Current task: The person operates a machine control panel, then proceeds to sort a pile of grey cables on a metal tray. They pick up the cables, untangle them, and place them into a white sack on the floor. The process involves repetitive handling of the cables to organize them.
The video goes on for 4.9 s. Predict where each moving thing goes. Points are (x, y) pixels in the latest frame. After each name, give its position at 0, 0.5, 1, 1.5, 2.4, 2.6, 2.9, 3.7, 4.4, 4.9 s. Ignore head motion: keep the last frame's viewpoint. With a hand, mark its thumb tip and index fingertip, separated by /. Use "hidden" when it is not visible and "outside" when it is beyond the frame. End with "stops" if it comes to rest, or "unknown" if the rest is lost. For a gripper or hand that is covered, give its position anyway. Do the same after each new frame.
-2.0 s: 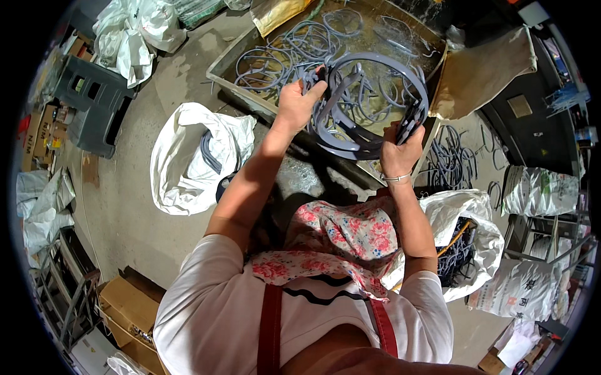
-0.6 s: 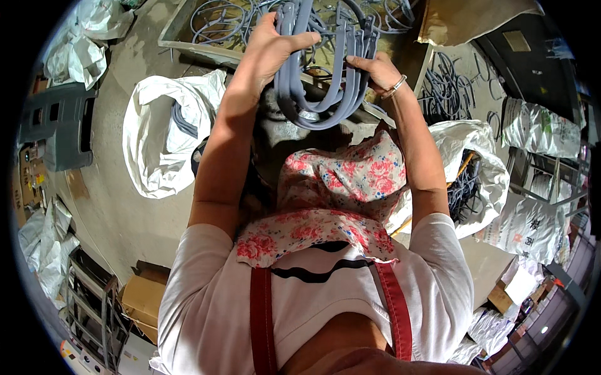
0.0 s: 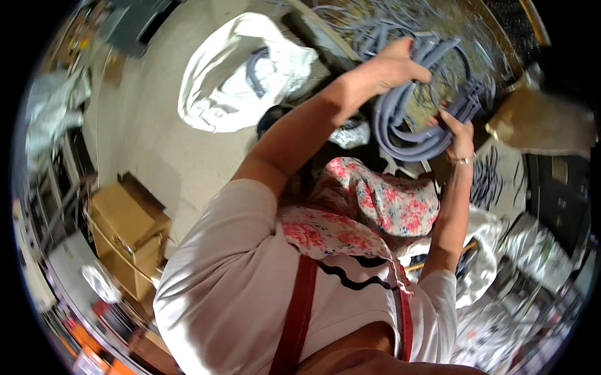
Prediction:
bundle of curved grey plastic bands: (427, 101) (257, 50) (253, 73) (252, 82) (238, 80) stops
bundle of curved grey plastic bands: hidden hidden hidden hidden hidden hidden hidden (400, 36) (366, 9) (355, 13)
white woven sack: (242, 75) (242, 75) (249, 65) (241, 69) (242, 61) stops
left hand: (431, 77)/(426, 57) (191, 89)/(163, 105) (215, 101)/(211, 86) (217, 112)/(213, 105) (201, 48)/(190, 39) (274, 8)/(279, 3) (314, 27)/(329, 37) (395, 59)/(396, 21) (363, 2)/(363, 14) outside/(336, 2)
right hand: (446, 110)/(441, 105) (288, 24)/(300, 8) (248, 69)/(253, 63) (238, 94)/(250, 86) (399, 66)/(401, 59) (400, 56)/(402, 53) (340, 34)/(342, 31) (419, 49)/(417, 46) (403, 62)/(406, 43) (402, 63)/(408, 51)

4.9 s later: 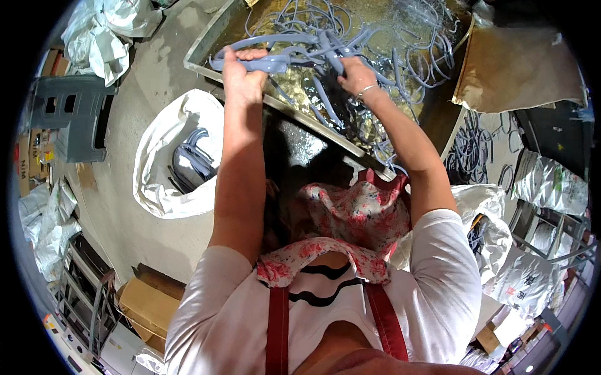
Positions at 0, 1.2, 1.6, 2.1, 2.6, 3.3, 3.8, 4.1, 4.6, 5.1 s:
bundle of curved grey plastic bands: (263, 54) (250, 54) (290, 37) (255, 48) (286, 50) (263, 51) (300, 38) (283, 46) (272, 52) (293, 57)
left hand: (224, 46)/(235, 54) (233, 36)/(242, 41) (315, 56)/(310, 44) (260, 34)/(260, 38) (304, 43)/(306, 41) (254, 27)/(256, 29) (321, 57)/(311, 44) (305, 45)/(299, 41) (300, 47)/(301, 51) (294, 42)/(298, 47)
right hand: (342, 77)/(344, 59) (355, 137)/(364, 125) (371, 83)/(380, 78) (349, 68)/(341, 54) (371, 23)/(374, 19) (346, 127)/(342, 105) (402, 49)/(402, 49) (373, 65)/(387, 47) (380, 78)/(392, 74) (316, 106)/(324, 78)

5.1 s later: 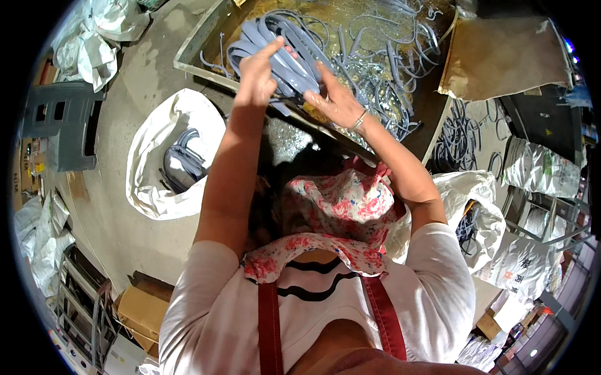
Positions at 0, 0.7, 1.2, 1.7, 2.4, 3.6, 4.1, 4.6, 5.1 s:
bundle of curved grey plastic bands: (280, 54) (252, 49) (286, 55) (244, 50) (281, 52) (251, 55) (262, 38) (262, 47) (276, 62)
left hand: (281, 40)/(284, 45) (282, 42)/(277, 37) (289, 48)/(286, 46) (219, 36)/(219, 34) (295, 52)/(294, 49) (246, 35)/(241, 33) (248, 36)/(261, 36) (235, 36)/(247, 34) (228, 39)/(237, 36)
right hand: (304, 100)/(311, 73) (382, 60)/(392, 64) (371, 36)/(373, 31) (361, 71)/(362, 80) (344, 29)/(345, 14) (309, 103)/(317, 95) (297, 45)/(288, 27) (302, 54)/(309, 42) (516, 219)/(518, 222)

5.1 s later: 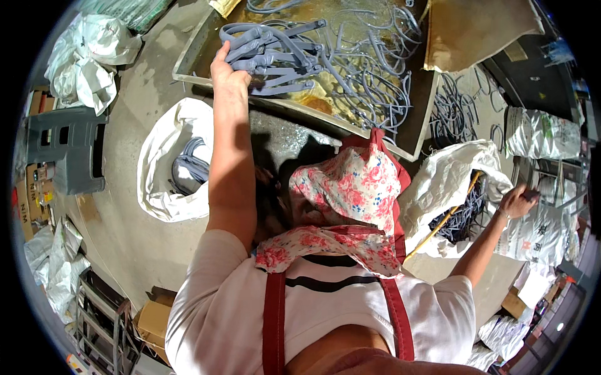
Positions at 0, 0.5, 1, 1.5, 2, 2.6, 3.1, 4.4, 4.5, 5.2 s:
bundle of curved grey plastic bands: (270, 58) (307, 61) (313, 66) (317, 72) (322, 77) (314, 77) (308, 80) (330, 78) (329, 75) (321, 85)
left hand: (225, 42)/(233, 39) (261, 34)/(272, 35) (270, 36)/(283, 41) (277, 40)/(288, 45) (284, 40)/(299, 44) (259, 44)/(281, 44) (261, 48)/(290, 47) (300, 53)/(312, 59) (300, 51)/(311, 58) (321, 61)/(332, 66)
right hand: (523, 183)/(526, 186) (420, 94)/(416, 91) (334, 53)/(318, 54) (341, 46)/(322, 56) (324, 54)/(315, 64) (386, 45)/(386, 51) (303, 70)/(291, 71) (456, 86)/(453, 89) (466, 92)/(461, 94) (320, 10)/(314, 2)

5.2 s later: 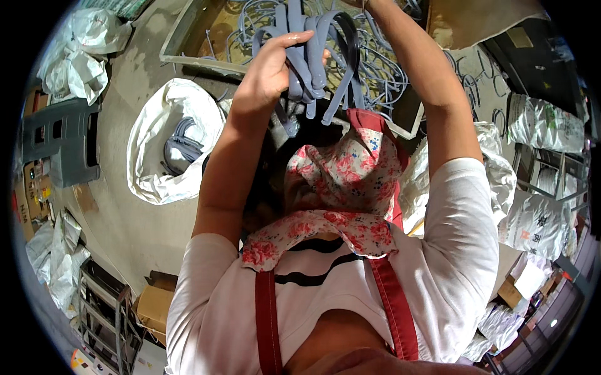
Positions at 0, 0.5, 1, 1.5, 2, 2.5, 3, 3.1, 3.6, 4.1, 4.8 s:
bundle of curved grey plastic bands: (308, 58) (304, 62) (261, 49) (268, 46) (269, 35) (288, 42) (260, 46) (257, 44) (237, 41) (251, 28) (295, 35)
thin grey plastic strip: hidden hidden hidden hidden hidden (364, 8) (446, 27) (483, 56) hidden hidden hidden
left hand: (306, 32)/(318, 37) (306, 30)/(318, 30) (250, 10)/(265, 8) (240, 11)/(254, 8) (245, 20)/(261, 20) (274, 21)/(284, 16) (262, 20)/(265, 6) (253, 20)/(262, 8) (233, 20)/(241, 8) (269, 16)/(273, 11) (263, 2)/outside
right hand: outside outside (354, 15)/(330, 31) (328, 23)/(311, 36) (350, 0)/(333, 6) (388, 4)/(379, 15) (461, 55)/(452, 59) (486, 90)/(477, 86) (362, 81)/(361, 73) (368, 37)/(366, 26) (326, 22)/(303, 36)

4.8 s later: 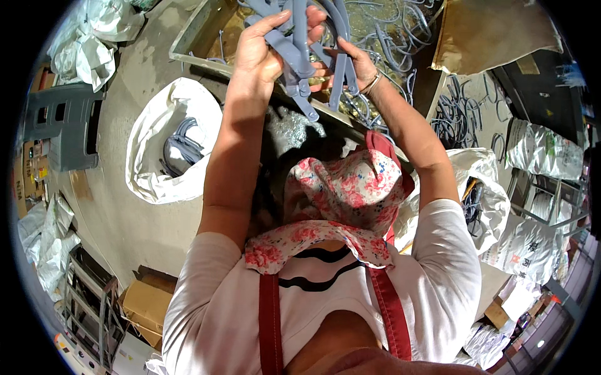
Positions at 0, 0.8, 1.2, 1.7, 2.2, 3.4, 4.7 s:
bundle of curved grey plastic bands: (308, 49) (302, 56) (304, 56) (301, 54) (308, 31) (313, 23) (328, 19)
left hand: (282, 12)/(305, 11) (271, 10)/(299, 5) (272, 11)/(305, 7) (263, 23)/(297, 25) (295, 23)/(303, 28) (289, 45)/(304, 22) (256, 26)/(296, 15)
right hand: (340, 38)/(316, 50) (333, 38)/(301, 49) (338, 41)/(302, 50) (339, 44)/(319, 38) (380, 16)/(390, 5) outside (377, 25)/(369, 22)

